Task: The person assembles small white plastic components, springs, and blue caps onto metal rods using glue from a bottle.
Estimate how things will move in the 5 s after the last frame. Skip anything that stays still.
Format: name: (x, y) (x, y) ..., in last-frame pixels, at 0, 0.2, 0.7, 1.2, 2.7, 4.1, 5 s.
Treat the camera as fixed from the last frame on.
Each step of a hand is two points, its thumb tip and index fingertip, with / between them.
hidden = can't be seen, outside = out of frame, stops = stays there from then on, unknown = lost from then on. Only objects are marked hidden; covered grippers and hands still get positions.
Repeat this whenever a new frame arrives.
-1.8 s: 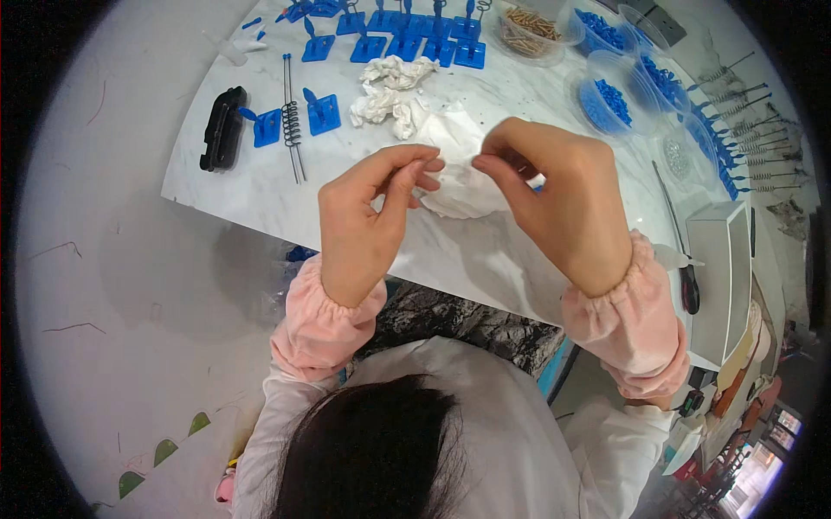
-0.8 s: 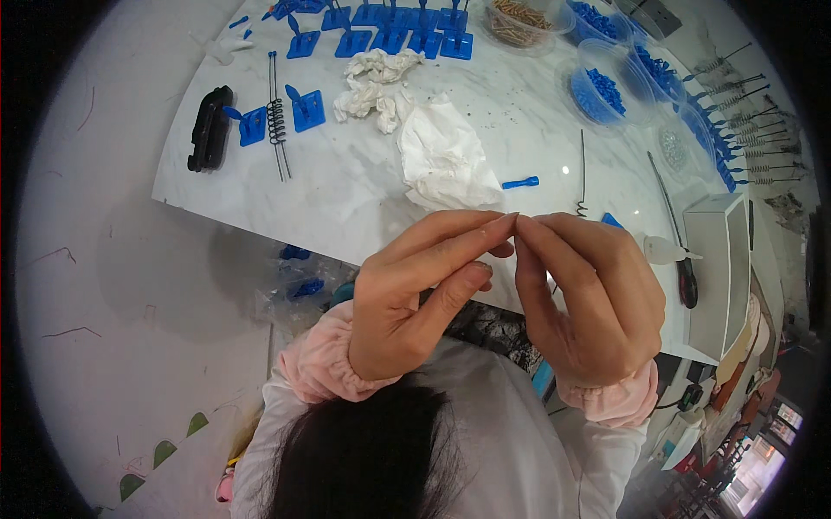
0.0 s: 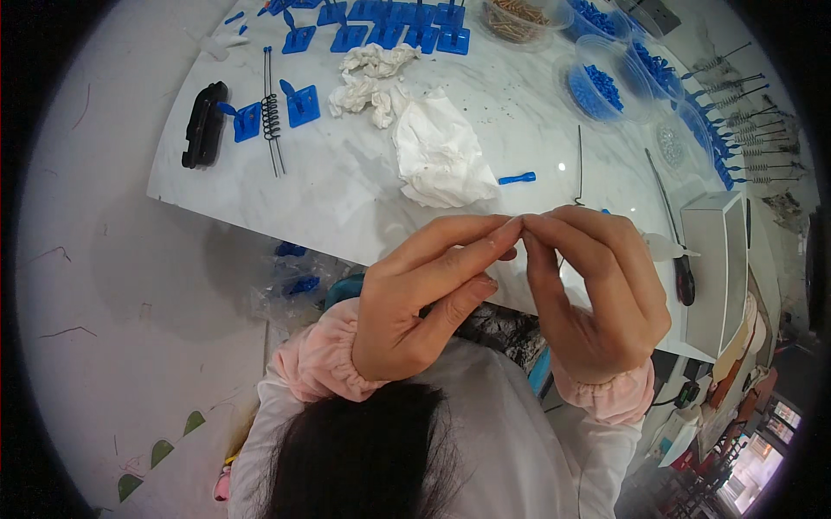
left hand: (483, 280)/(512, 232) (476, 275)/(506, 231) (436, 245)/(478, 211) (433, 254)/(442, 226) (464, 281)/(466, 264) (464, 278)/(470, 263) (409, 167)/(406, 140)
right hand: (541, 242)/(552, 220) (540, 238)/(549, 216) (515, 181)/(520, 165) (509, 194)/(495, 174) (529, 256)/(528, 228) (511, 295)/(509, 277) (486, 181)/(478, 155)

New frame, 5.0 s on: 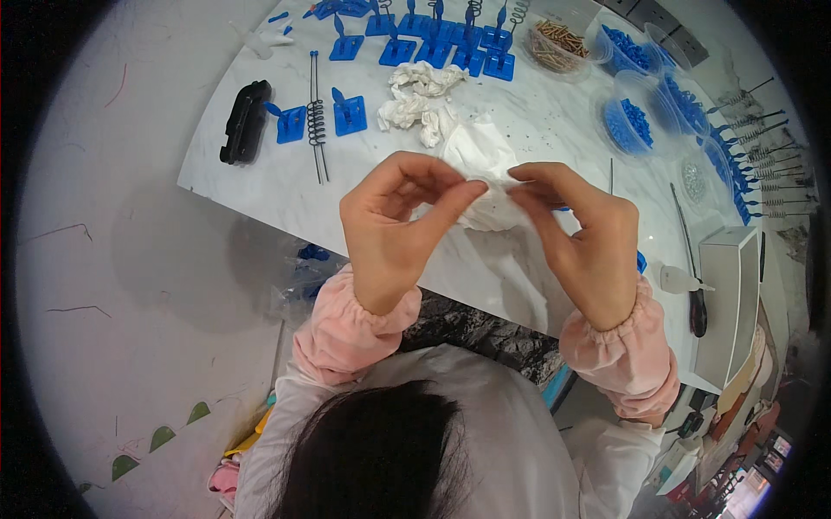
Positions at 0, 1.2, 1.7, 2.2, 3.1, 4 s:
left hand: (462, 189)/(460, 163) (517, 302)/(556, 257) (504, 305)/(553, 251) (498, 306)/(539, 241) (486, 312)/(539, 254) (535, 258)/(564, 184)
right hand: (530, 209)/(526, 184) (586, 270)/(601, 257) (586, 273)/(598, 258) (574, 271)/(588, 252) (569, 276)/(586, 257) (639, 166)/(538, 154)

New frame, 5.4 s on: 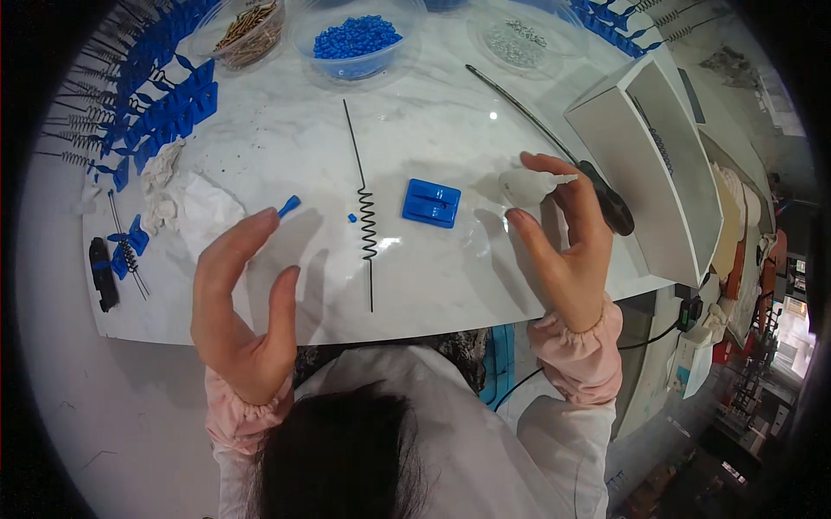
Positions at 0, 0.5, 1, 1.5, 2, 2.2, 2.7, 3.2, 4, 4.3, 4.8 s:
white glue bottle: (530, 186) (553, 201) (535, 186) (528, 189) stops
black coiled metal rod: (367, 223) (367, 223) (367, 223) (367, 223) (367, 223) (367, 223) (385, 218) (378, 217) (373, 221) (373, 221) (404, 229)
blue plastic connector stem: (287, 208) (287, 208) (287, 208) (295, 213) (327, 282) (334, 290) (332, 297) (327, 261) (296, 219) stops
left hand: (275, 267)/(259, 236) (328, 279)/(316, 246) (338, 242)/(346, 210) (289, 226)/(281, 192) (319, 296)/(312, 253) (331, 314)/(318, 262) (326, 314)/(314, 282) (317, 277)/(316, 252) (352, 240)/(362, 208) (343, 260)/(351, 218) (320, 270)/(319, 240)
right hand: (522, 215)/(544, 169) (545, 218)/(550, 181) (531, 201)/(539, 162) (577, 236)/(625, 192) (435, 288)/(406, 259) (422, 279)/(386, 254) (429, 279)/(404, 253) (432, 271)/(400, 247) (501, 251)/(515, 240) (473, 267)/(482, 250) (455, 262)/(454, 241)

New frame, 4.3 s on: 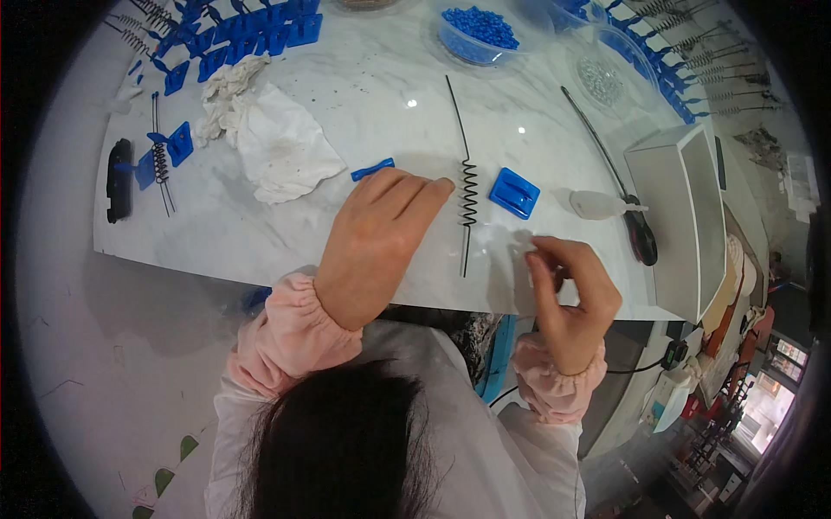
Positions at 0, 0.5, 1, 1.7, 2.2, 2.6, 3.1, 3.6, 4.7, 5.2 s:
white glue bottle: (599, 205) (599, 205) (599, 205) (596, 231) (577, 244) (601, 241) (622, 246) (632, 250) (640, 255) (636, 259)
black coiled metal rod: (469, 193) (491, 209) (561, 249) (549, 241) stops
tiny blue cap: hidden hidden hidden (433, 261) (495, 273) (520, 279) (536, 287) (535, 294) hidden hidden
left hand: (420, 222)/(444, 184) (398, 225)/(413, 195) (404, 245)/(413, 224) (420, 264)/(429, 248) (464, 286)/(467, 244) (506, 288)/(466, 205) (511, 298)/(476, 205) (510, 304)/(479, 208) unknown
right hand: (535, 260)/(548, 246) (516, 252)/(524, 232) (593, 270)/(606, 251) (582, 246)/(601, 215) (569, 261)/(587, 225) (608, 259)/(618, 219) (629, 251)/(644, 219) (642, 252)/(658, 220) (650, 255)/(671, 219) (649, 287)/(673, 224)

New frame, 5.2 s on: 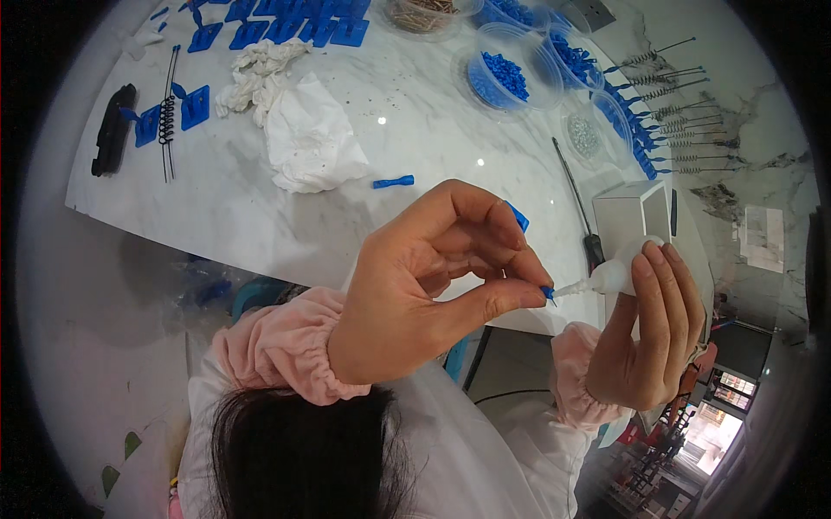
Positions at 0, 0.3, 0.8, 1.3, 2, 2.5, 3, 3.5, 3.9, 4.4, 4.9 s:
white glue bottle: (615, 274) (619, 277) (620, 277) (622, 277) (623, 279) (628, 282) (623, 266) (574, 283) (544, 289) (525, 286) (509, 293)
tiny blue cap: hidden (549, 295) hidden hidden (545, 292) (550, 293) (542, 287) (510, 257) (473, 231) (433, 205) (433, 205)
right hand: (623, 294)/(640, 253) (624, 290)/(646, 255) (629, 303)/(646, 258) (634, 299)/(648, 258) (637, 297)/(651, 259) (643, 292)/(656, 259) (616, 282)/(634, 241) (571, 308)/(570, 250) (540, 320)/(536, 269) (515, 304)/(527, 263) (499, 307)/(511, 274)

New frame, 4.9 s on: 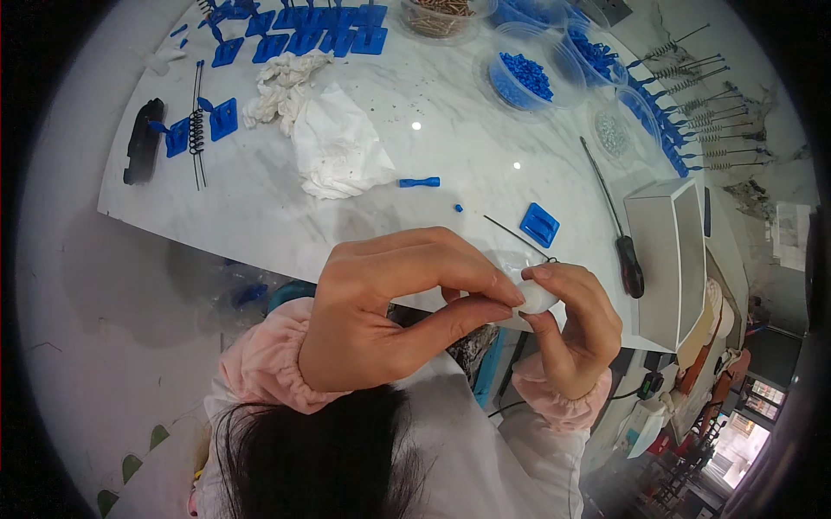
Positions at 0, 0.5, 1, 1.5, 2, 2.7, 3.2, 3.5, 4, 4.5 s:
white glue bottle: (535, 296) (542, 302) (543, 302) (541, 308) (539, 317) stops
left hand: (474, 310)/(497, 293) (487, 321)/(513, 307) (497, 326)/(526, 312) (502, 334)/(526, 319) (505, 343)/(521, 324) (500, 331)/(518, 317) (498, 336)/(516, 319) (499, 332)/(516, 319) (499, 331)/(515, 315) (497, 328)/(514, 308)
right hand: (525, 310)/(536, 277) (530, 313)/(541, 281) (529, 315)/(542, 283) (530, 317)/(538, 286) (522, 324)/(528, 292) (515, 331)/(517, 296) (514, 329)/(514, 294) (513, 324)/(514, 292) (504, 325)/(512, 290) (504, 319)/(515, 287)

